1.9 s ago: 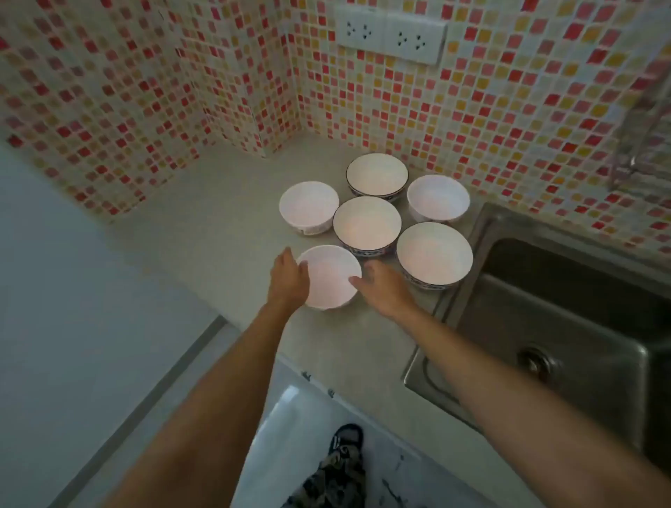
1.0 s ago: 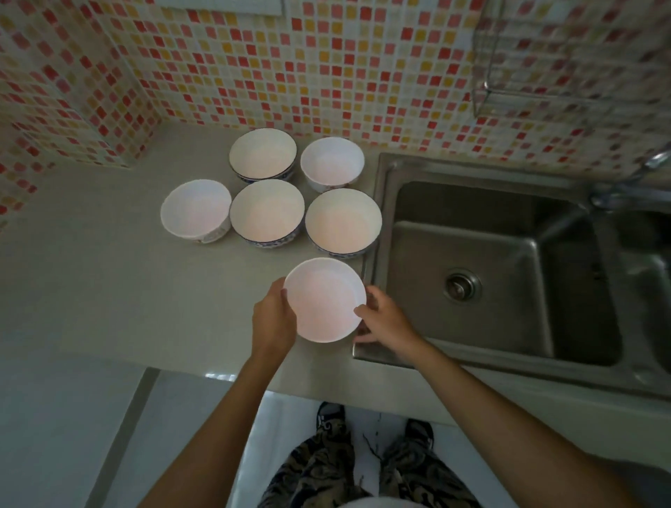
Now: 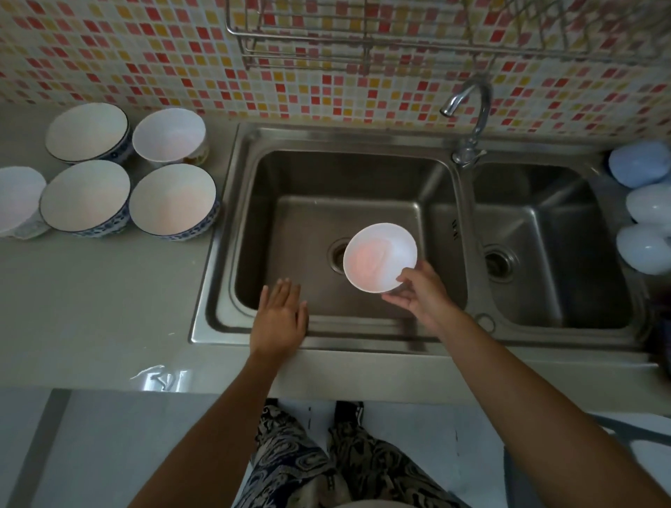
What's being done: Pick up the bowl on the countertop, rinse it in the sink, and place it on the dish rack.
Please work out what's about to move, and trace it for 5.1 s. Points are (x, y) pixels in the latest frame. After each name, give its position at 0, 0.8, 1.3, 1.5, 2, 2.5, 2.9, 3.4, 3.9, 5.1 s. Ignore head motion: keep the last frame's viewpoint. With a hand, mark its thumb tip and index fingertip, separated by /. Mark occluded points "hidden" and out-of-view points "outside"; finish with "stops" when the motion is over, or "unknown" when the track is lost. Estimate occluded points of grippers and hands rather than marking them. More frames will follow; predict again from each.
white bowl with cartoon print: (380, 258) (394, 246) (369, 245) (370, 246) (386, 227) (438, 127) outside outside (413, 1) outside
left hand: (303, 302)/(295, 287) (312, 302)/(295, 285) (311, 303)/(295, 284) (311, 303)/(296, 284) (305, 226)/(300, 201) (344, 55)/outside (343, 65)/outside (348, 63)/outside (351, 61)/outside (119, 140)/(115, 132)
right hand: (397, 282)/(400, 259) (390, 272)/(417, 246) (393, 276)/(388, 235) (393, 281)/(386, 240) (406, 231)/(410, 232) (514, 97)/(492, 112) outside (434, 37)/outside (423, 41)/outside (170, 134)/(193, 122)

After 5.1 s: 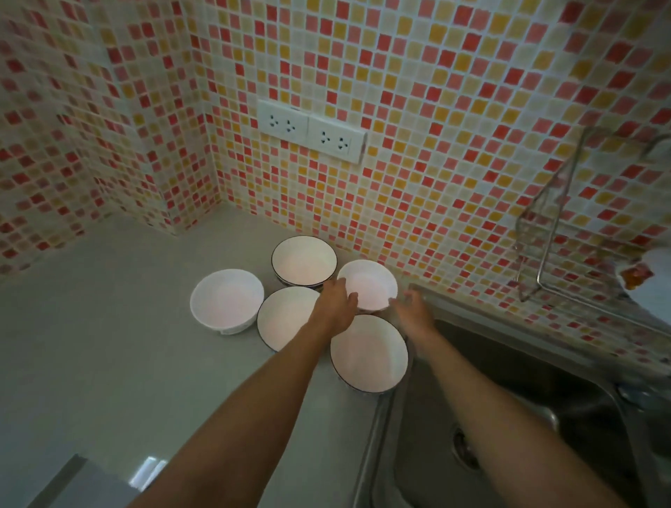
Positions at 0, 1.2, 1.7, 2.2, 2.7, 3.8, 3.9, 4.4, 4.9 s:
white bowl with cartoon print: (368, 285) (416, 318) (567, 460) outside outside outside outside outside (571, 248)
left hand: (354, 292)/(343, 279) (391, 292)/(392, 289) (510, 446)/(502, 422) outside/(470, 495) outside/(467, 496) (613, 369)/(616, 316) (632, 340)/(636, 286) (590, 318)/(578, 266) (584, 315)/(572, 266)
right hand: (389, 297)/(403, 289) (436, 347)/(443, 335) outside/(589, 483) outside outside outside outside outside (603, 292)/(613, 230)

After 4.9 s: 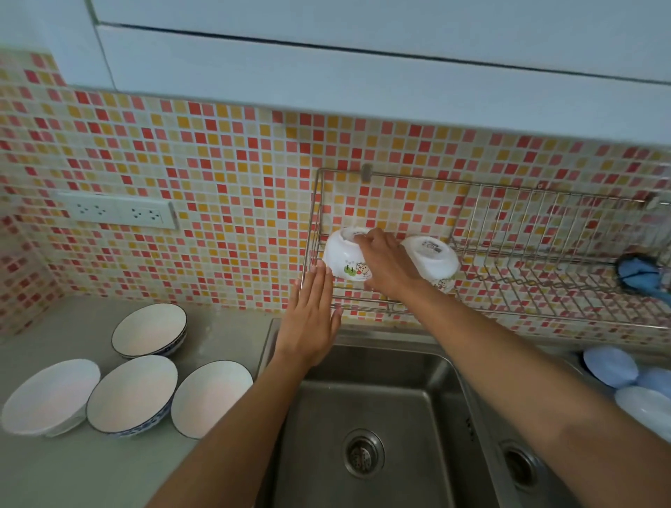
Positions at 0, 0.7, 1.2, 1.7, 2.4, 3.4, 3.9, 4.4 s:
white bowl with cartoon print: (50, 398) (50, 398) (50, 398) (50, 398) (64, 397) (106, 367) (302, 415) (404, 487)
left hand: (343, 306)/(328, 271) (346, 305)/(328, 271) (319, 347)/(301, 306) (92, 404)/(72, 372) (9, 412)/outside (33, 378)/(49, 377) (244, 410)/(257, 414) outside/(297, 506)
right hand: (370, 283)/(358, 236) (384, 276)/(381, 239) (367, 311)/(369, 281) (168, 381)/(168, 343) (69, 392)/(97, 365) (115, 361)/(133, 343) (322, 430)/(325, 410) outside/(421, 488)

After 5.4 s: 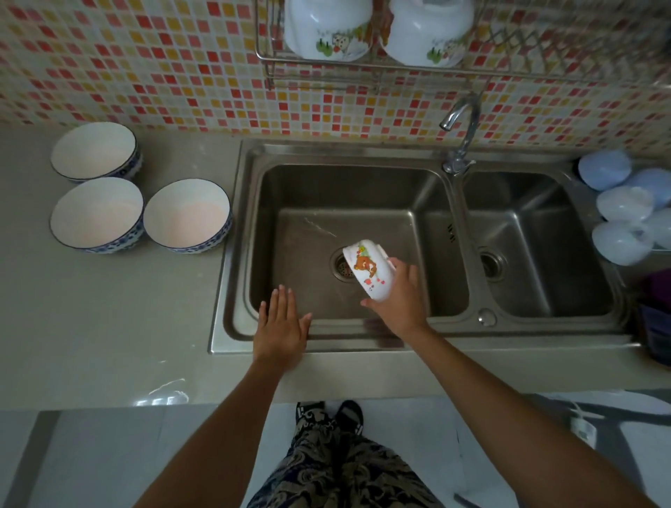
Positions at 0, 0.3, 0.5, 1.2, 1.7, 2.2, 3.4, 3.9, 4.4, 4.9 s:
white bowl with cartoon print: (370, 269) (362, 264) (369, 246) (427, 130) outside outside (327, 2) (326, 10) stops
left hand: (308, 312)/(288, 288) (307, 313)/(288, 289) (311, 309)/(286, 282) (337, 73)/(311, 21) (322, 85)/(298, 31) (319, 80)/(297, 31) (333, 15)/outside (334, 19)/outside (330, 22)/outside (156, 224)/(141, 212)
right hand: (360, 302)/(389, 262) (376, 298)/(374, 256) (364, 279)/(389, 238) (479, 114)/(456, 123) outside (359, 30)/outside (356, 20)/outside (419, 36)/outside (414, 33)/outside (250, 209)/(264, 192)

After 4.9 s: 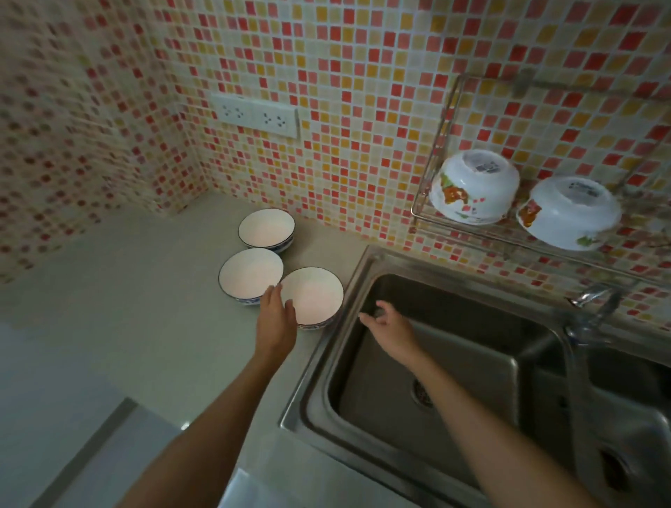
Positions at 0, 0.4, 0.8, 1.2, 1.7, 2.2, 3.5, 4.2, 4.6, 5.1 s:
blue-patterned ceramic bowl: (311, 297) (307, 297) (311, 306) (362, 335) (449, 372) (486, 406) (484, 406) (624, 335) outside (665, 165)
left hand: (288, 302)/(280, 288) (283, 314)/(280, 315) (285, 299)/(282, 292) (328, 314)/(331, 316) (404, 340)/(408, 332) (387, 426)/(375, 389) (403, 396)/(390, 358) (501, 257)/(497, 214) (499, 260)/(500, 216) (503, 265)/(503, 213)
right hand: (360, 315)/(375, 301) (323, 311)/(333, 316) (337, 327)/(339, 322) (392, 347)/(398, 336) (467, 412)/(459, 379) (493, 432)/(498, 417) (499, 424)/(509, 416) (646, 382)/(637, 344) outside (619, 219)/outside

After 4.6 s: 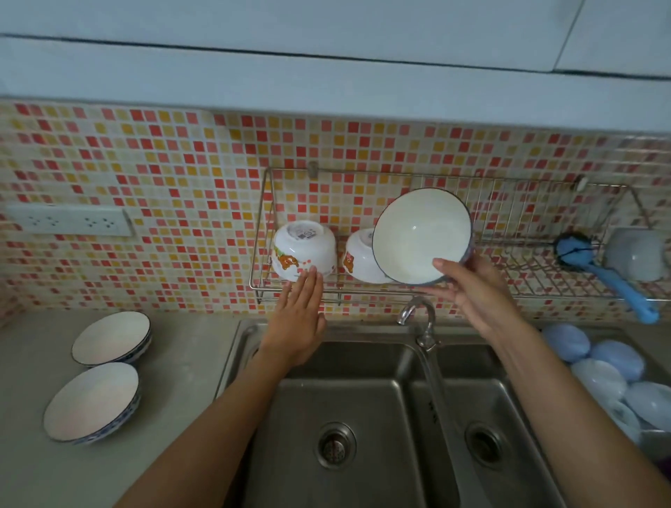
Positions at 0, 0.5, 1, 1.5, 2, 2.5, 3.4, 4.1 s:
blue-patterned ceramic bowl: (423, 237) (399, 218) (369, 246) (370, 249) (373, 252) (378, 257) stops
left hand: (327, 309)/(319, 273) (330, 312)/(320, 270) (330, 314)/(320, 271) (332, 316)/(321, 271) (335, 303)/(320, 268) (370, 266)/(363, 237) (317, 259)/(309, 230) (211, 328)/(188, 299)
right hand: (433, 266)/(439, 249) (393, 257)/(419, 206) (399, 277)/(384, 231) (391, 280)/(380, 236) (396, 253)/(393, 238) (395, 247)/(395, 230) (374, 269)/(399, 233) (339, 298)/(345, 267)

